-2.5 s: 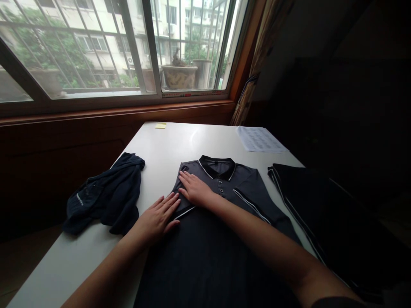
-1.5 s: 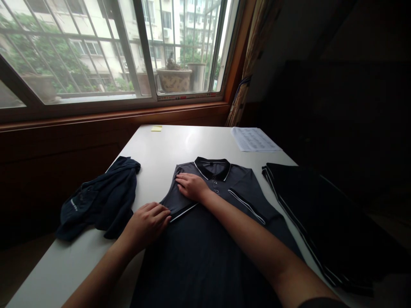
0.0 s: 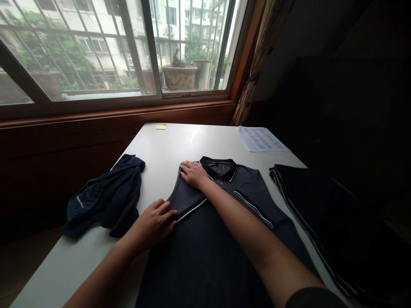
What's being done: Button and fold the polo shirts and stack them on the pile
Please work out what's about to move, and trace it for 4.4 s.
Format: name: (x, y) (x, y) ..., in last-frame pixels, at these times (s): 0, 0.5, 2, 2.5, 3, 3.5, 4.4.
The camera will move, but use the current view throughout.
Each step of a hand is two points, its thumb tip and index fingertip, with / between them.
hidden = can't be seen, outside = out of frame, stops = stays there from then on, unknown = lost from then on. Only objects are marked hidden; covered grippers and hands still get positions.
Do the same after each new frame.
left hand: (174, 221)/(179, 214) (175, 221)/(182, 206) (177, 217)/(181, 202) (187, 194)/(187, 189) (203, 172)/(202, 163) stops
right hand: (181, 173)/(179, 166) (175, 182)/(177, 169) (242, 178)/(241, 171) (242, 174)/(244, 167) (239, 173)/(239, 165) (237, 173)/(239, 164) (243, 183)/(244, 174)

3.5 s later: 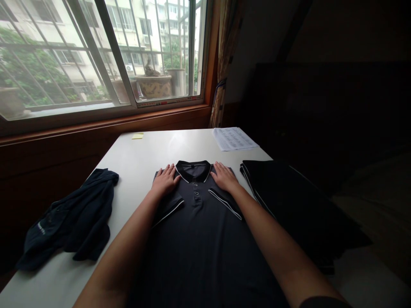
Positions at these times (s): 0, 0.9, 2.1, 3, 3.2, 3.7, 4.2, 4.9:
dark grey polo shirt with white trim: (197, 237) (197, 238) (192, 233) (189, 228) (189, 229) (189, 229) (190, 230) (189, 238)
left hand: (180, 176)/(177, 167) (177, 177)/(177, 170) (167, 172)/(168, 166) (165, 168)/(166, 163) (165, 168)/(165, 163) (165, 169)/(165, 163) (168, 179)/(169, 169) unknown
right hand: (212, 173)/(214, 164) (217, 182)/(219, 173) (207, 167)/(208, 163) (203, 162)/(204, 158) (203, 162)/(205, 158) (203, 163)/(204, 158) (203, 178)/(204, 167) (197, 192)/(198, 178)

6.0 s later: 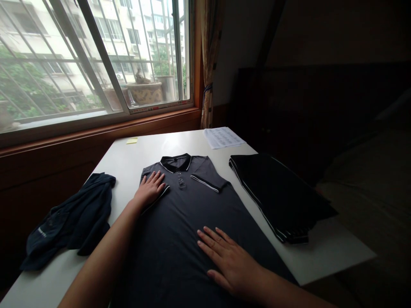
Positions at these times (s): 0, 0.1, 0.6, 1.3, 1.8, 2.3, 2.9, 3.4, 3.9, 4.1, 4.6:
right hand: (211, 272)/(198, 241) (214, 252)/(203, 227) (223, 208)/(223, 193) (227, 197)/(227, 186) (234, 208)/(229, 194) (235, 209)/(234, 211) (237, 196)/(232, 192) (230, 206)/(228, 191) (229, 208)/(229, 191) (229, 209)/(230, 191) (219, 199)/(218, 189)

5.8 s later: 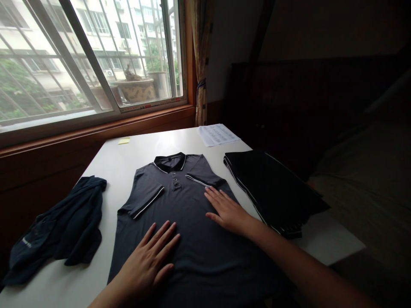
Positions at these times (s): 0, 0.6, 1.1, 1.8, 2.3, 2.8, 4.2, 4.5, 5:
left hand: (172, 266)/(181, 238) (163, 269)/(177, 248) (182, 214)/(185, 199) (188, 201)/(192, 189) (188, 204)/(192, 191) unknown
right hand: (208, 215)/(205, 194) (208, 241)/(198, 216) (216, 275)/(199, 245) (208, 218)/(199, 205) (201, 179)/(203, 169) (203, 178)/(203, 170) (191, 178)/(192, 170) (185, 170)/(188, 163) (185, 166)/(188, 159)

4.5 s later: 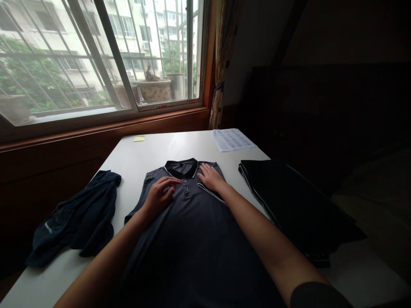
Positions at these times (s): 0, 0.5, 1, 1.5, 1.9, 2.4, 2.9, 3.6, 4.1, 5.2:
dark grey polo shirt with white trim: (191, 234) (190, 229) (190, 229) (190, 230) (190, 230) (189, 228) (188, 227) stops
left hand: (174, 186)/(180, 184) (168, 179)/(167, 170) (168, 179)/(167, 170) (167, 179)/(166, 171) (166, 178)/(164, 170) (164, 175)/(162, 167) (163, 174)/(161, 166) (160, 173)/(158, 165) stops
right hand: (198, 174)/(200, 167) (197, 170)/(201, 163) (197, 170)/(201, 162) (200, 170)/(202, 164) (201, 169)/(203, 162) (198, 166)/(200, 159) (197, 164)/(198, 159) (191, 162)/(192, 156) (196, 162)/(196, 159) (205, 168)/(205, 162)

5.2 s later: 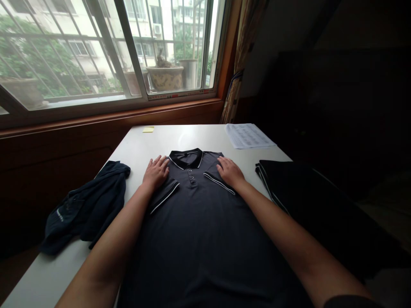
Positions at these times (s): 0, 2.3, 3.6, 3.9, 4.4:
dark grey polo shirt with white trim: (194, 227) (240, 240) (228, 251) (222, 246) (222, 245)
left hand: (168, 169)/(170, 161) (147, 207)/(164, 203) (122, 239)/(130, 238) (168, 175)/(169, 173) (188, 163)/(186, 161)
right hand: (219, 166)/(218, 159) (346, 249)/(332, 225) (319, 219)/(306, 204) (333, 231)/(322, 215) (345, 229)/(337, 213)

